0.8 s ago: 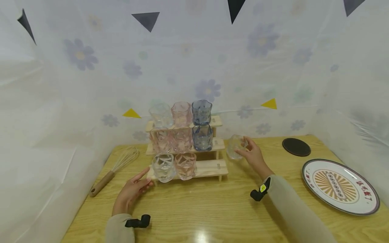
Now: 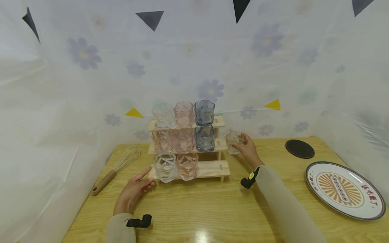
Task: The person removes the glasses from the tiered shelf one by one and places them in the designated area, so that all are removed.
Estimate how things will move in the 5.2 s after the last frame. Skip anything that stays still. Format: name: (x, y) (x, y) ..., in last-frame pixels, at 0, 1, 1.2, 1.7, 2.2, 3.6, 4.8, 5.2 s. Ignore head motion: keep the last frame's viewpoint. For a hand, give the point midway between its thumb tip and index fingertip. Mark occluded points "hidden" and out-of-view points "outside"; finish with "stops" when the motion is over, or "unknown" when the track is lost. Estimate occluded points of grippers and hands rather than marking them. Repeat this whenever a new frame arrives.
pink glass: (187, 166) (187, 166) (187, 166) (187, 166) (187, 166) (188, 166) (198, 169) (212, 169)
right hand: (238, 138) (238, 138) (240, 138) (245, 138) (235, 151) (192, 161) (200, 165) (215, 166)

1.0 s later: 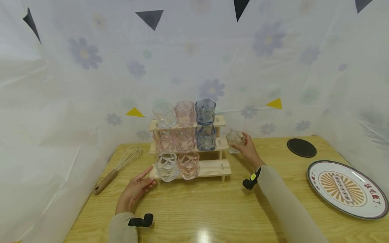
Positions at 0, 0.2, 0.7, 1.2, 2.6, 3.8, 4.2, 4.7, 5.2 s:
pink glass: (188, 165) (188, 165) (188, 165) (188, 165) (189, 165) (199, 168) (213, 169) (233, 166) (249, 157)
right hand: (240, 137) (241, 138) (246, 137) (236, 150) (193, 161) (201, 165) (216, 165) (237, 161) (253, 154)

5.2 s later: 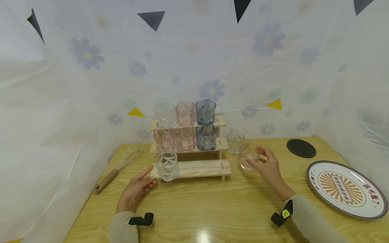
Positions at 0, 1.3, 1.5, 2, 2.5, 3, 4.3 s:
pink glass: (249, 157) (253, 142) stops
right hand: (253, 153) (258, 138) (257, 139) (256, 140) (256, 138) (264, 137) (237, 156)

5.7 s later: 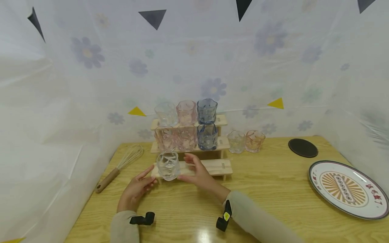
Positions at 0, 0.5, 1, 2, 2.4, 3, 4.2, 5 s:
clear glass: (168, 165) (168, 165) (168, 165) (171, 167) (179, 171) (204, 175) (272, 158) (278, 145)
right hand: (184, 165) (176, 162) (170, 159) (172, 161) (181, 165) (206, 169) (275, 152) (282, 141)

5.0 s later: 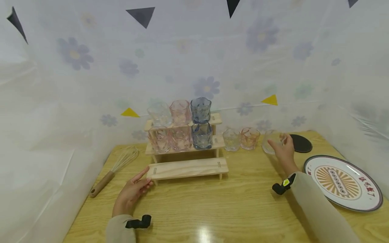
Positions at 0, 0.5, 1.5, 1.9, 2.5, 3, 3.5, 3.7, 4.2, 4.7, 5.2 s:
right hand: (277, 137) (275, 136) (274, 132) (276, 130) (273, 122) (250, 122) (223, 127) (216, 129) (207, 128) stops

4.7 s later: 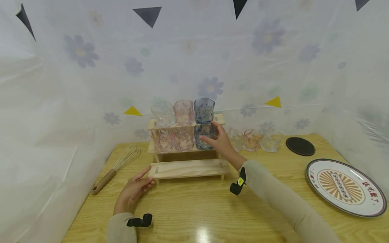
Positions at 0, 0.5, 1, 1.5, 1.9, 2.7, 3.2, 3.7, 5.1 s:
blue glass: (205, 136) (207, 138) (218, 144) (240, 148) (245, 153) (239, 156) stops
right hand: (208, 128) (209, 129) (221, 137) (245, 142) (249, 148) (241, 151) (240, 150) (240, 150) (221, 138)

